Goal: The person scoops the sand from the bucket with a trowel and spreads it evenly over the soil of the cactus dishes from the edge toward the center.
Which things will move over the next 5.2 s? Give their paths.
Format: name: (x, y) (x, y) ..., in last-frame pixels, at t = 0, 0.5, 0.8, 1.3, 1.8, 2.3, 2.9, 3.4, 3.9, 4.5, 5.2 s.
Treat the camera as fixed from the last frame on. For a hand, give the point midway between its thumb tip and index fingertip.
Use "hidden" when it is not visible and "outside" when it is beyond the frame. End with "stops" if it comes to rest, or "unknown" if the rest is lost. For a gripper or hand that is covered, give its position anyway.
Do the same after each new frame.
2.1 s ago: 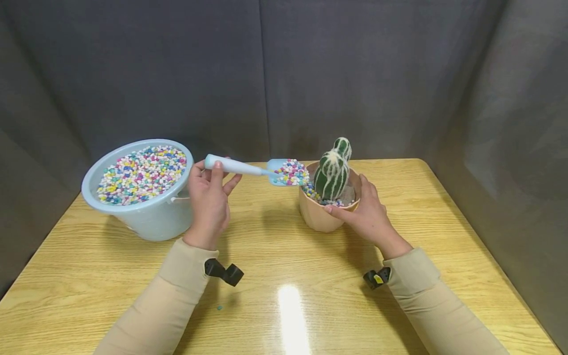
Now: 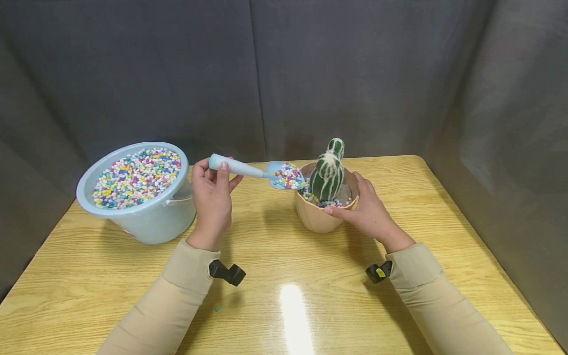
left hand: (228, 161) (230, 160) (232, 158) (234, 156) (235, 156) (236, 157) (238, 158) (237, 158) (238, 158) (237, 157) (243, 152)

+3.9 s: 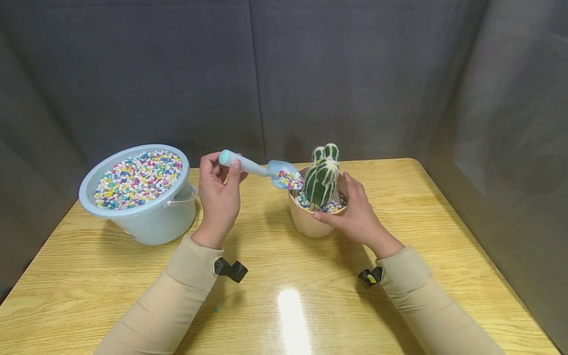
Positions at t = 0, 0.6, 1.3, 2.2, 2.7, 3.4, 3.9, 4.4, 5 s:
light blue trowel: (264, 171) (263, 170) (266, 166) (242, 161) (184, 163) (113, 171) (88, 177) (71, 183) (82, 181)
left hand: (240, 160) (239, 159) (245, 154) (209, 152) (140, 158) (66, 168) (37, 176) (20, 180) (35, 175)

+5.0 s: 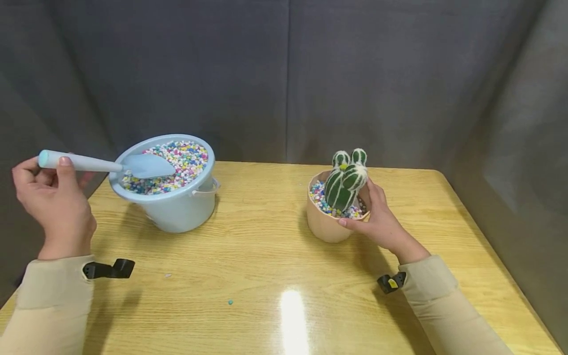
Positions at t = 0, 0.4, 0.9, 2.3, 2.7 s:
light blue trowel: (114, 166) (123, 167) (149, 166) (120, 160) (134, 160)
left hand: (73, 156) (83, 159) (119, 162) (74, 168) (87, 165)

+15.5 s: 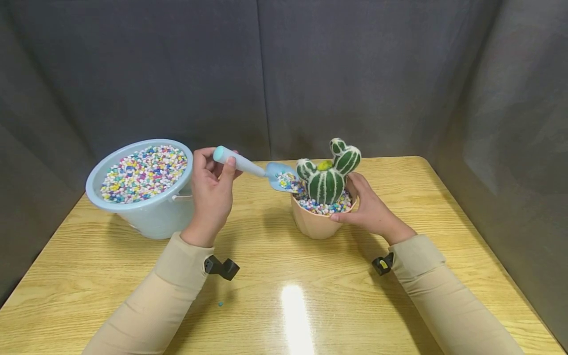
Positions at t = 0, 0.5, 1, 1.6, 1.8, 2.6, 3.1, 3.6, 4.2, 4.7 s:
light blue trowel: (262, 172) (261, 172) (262, 174) (262, 171) (263, 172) (264, 170) (265, 170) (267, 168) (267, 166) (275, 166)
left hand: (235, 157) (235, 157) (234, 159) (235, 159) (235, 159) (239, 157) (242, 156) (244, 156) (250, 155) (264, 166)

